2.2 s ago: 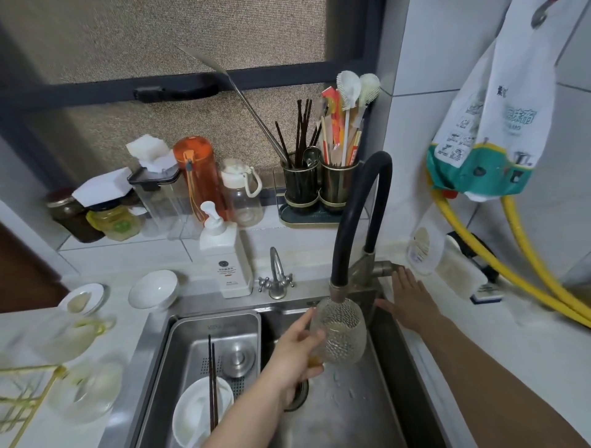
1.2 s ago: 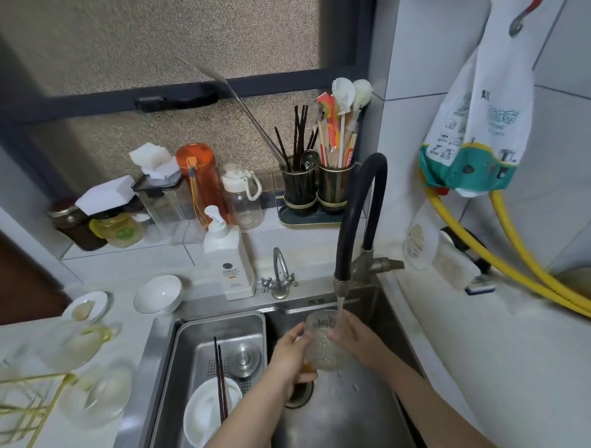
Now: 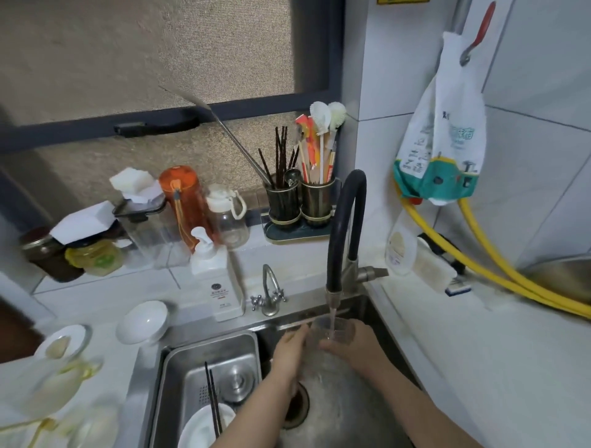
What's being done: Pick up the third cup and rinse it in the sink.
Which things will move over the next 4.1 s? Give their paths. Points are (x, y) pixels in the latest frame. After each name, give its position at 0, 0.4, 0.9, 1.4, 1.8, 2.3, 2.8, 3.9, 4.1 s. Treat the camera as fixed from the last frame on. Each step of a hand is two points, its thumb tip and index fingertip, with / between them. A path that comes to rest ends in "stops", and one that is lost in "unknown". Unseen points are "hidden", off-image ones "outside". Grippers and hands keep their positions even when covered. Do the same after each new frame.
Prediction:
textured glass cup with yellow handle: (329, 340) (326, 340) (329, 342) (336, 340) (322, 325) (322, 327) (319, 327) (329, 333) (331, 330)
left hand: (311, 324)/(318, 335) (315, 320)/(322, 329) (329, 315)/(319, 319) (329, 311)/(324, 318) (331, 308)/(302, 298) (331, 319)/(303, 309) (328, 318)/(304, 305) (341, 326)/(322, 300) (335, 314)/(323, 299)
right hand: (318, 347)/(320, 335) (321, 338)/(332, 323) (342, 330)/(342, 345) (318, 367)/(303, 334) (316, 347)/(314, 345) (324, 346)/(324, 347) (322, 342)/(321, 338) (348, 328)/(330, 336) (340, 324)/(327, 324)

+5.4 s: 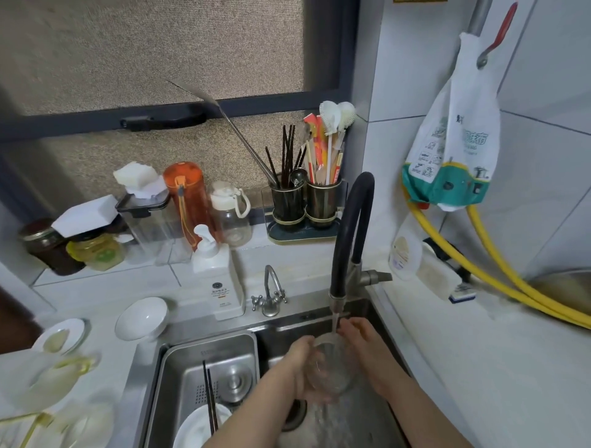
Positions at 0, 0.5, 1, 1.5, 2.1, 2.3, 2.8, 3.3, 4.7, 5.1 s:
textured glass cup with yellow handle: (331, 364) (339, 343) (320, 354) (328, 355) (333, 359) (333, 360) (339, 357) (341, 356) (331, 367) (320, 369)
left hand: (317, 337)/(333, 358) (354, 338)/(329, 307) (303, 323)/(317, 344) (316, 321)/(337, 347) (334, 311)/(328, 330) (326, 314)/(323, 327) (345, 325)/(334, 330) (344, 326)/(338, 327) (341, 344)/(340, 342) (338, 378)/(339, 375)
right hand: (340, 321)/(338, 326) (372, 322)/(343, 343) (334, 328)/(334, 341) (317, 344)/(317, 333) (314, 361)/(318, 329) (321, 364)/(318, 328) (358, 329)/(347, 312) (368, 287)/(384, 272) (335, 353)/(331, 345) (347, 380)/(335, 374)

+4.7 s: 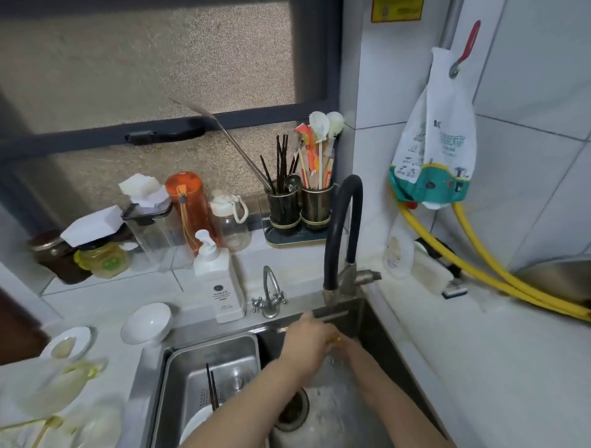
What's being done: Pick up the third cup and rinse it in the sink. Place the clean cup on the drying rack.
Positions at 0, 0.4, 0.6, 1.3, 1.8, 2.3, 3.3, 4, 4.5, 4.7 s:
textured glass cup with yellow handle: (328, 358) (317, 359) (310, 363) (314, 399) (312, 407) (260, 417) outside outside outside outside
left hand: (336, 335)/(335, 334) (334, 367)/(335, 364) (313, 398)/(317, 396) (297, 438)/(299, 436) (310, 384)/(306, 387) (224, 432)/(230, 424) outside outside outside outside
right hand: (331, 345)/(328, 339) (343, 369)/(332, 365) (342, 356)/(335, 358) (338, 375)/(314, 374) (315, 386)/(321, 356) (246, 437)/(284, 370) outside outside outside outside

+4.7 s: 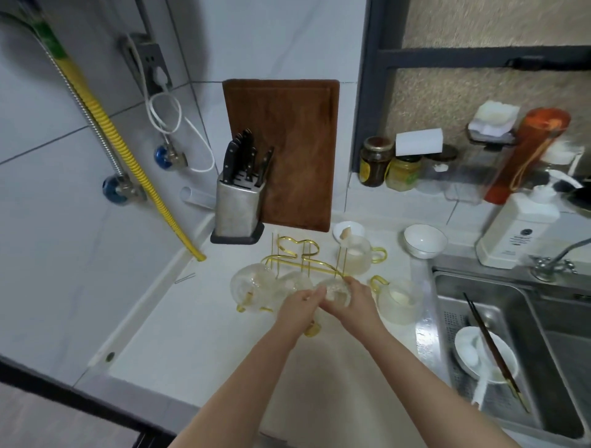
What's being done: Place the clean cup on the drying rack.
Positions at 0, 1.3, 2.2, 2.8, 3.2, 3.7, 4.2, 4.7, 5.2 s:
textured glass cup with yellow handle: (331, 303) (334, 311) (333, 310) (310, 338) (295, 353) (276, 360) (256, 335) (248, 321) (245, 311)
gold wire cup drying rack: (301, 271) (301, 271) (301, 273) (300, 285) (300, 301) (299, 317) (285, 308) (282, 300) (285, 295)
textured glass cup with yellow handle: (253, 286) (253, 286) (251, 285) (242, 285) (239, 286) (250, 276) (260, 251) (266, 241) (268, 234)
left hand: (323, 284)/(321, 293) (317, 287)/(315, 298) (314, 249)/(313, 248) (308, 250)/(302, 263) (310, 267)/(273, 257) (303, 280)/(277, 251) (278, 272)/(278, 242) (273, 256)/(279, 230) (276, 244)/(281, 225)
right hand: (314, 297)/(342, 277) (329, 303)/(335, 283) (330, 271)/(327, 259) (317, 296)/(313, 277) (302, 315)/(306, 297) (322, 326)/(324, 297) (289, 347)/(297, 307) (265, 333)/(283, 300) (268, 314)/(284, 290)

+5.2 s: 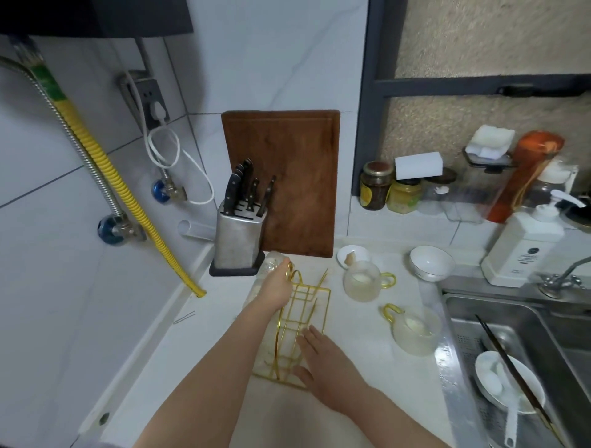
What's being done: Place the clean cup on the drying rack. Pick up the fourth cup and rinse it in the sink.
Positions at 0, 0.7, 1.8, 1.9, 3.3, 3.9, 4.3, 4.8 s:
textured glass cup with yellow handle: (256, 355) (250, 340) (250, 340) (250, 340) hidden hidden hidden hidden
textured glass cup with yellow handle: (416, 330) (416, 330) (445, 326) (464, 324) outside outside outside outside
gold wire cup drying rack: (292, 328) (287, 310) stops
left hand: (285, 279)/(289, 257) (374, 308)/(371, 278) (430, 330)/(429, 301) (450, 329)/(450, 301) outside outside outside outside
right hand: (287, 361)/(298, 329) (387, 340)/(394, 316) (446, 344)/(452, 307) (467, 347)/(475, 309) outside outside outside outside

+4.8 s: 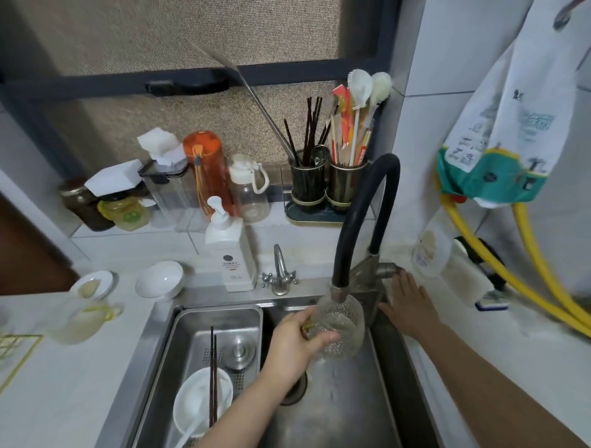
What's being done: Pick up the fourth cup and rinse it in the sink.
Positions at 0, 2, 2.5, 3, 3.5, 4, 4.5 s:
textured glass cup with yellow handle: (337, 326) (327, 345) (352, 352) (316, 333) (338, 333) (327, 333) (324, 346)
left hand: (339, 336)/(328, 310) (321, 318)/(317, 339) (352, 313)/(349, 321) (311, 311)/(311, 321) (335, 310)/(328, 321) (339, 318)/(303, 287) (340, 315)/(295, 289)
right hand: (381, 298)/(396, 272) (334, 318)/(332, 321) (357, 322)/(343, 338) (309, 323)/(330, 314) (330, 345)/(345, 318) (337, 325)/(339, 332) (332, 314)/(333, 326)

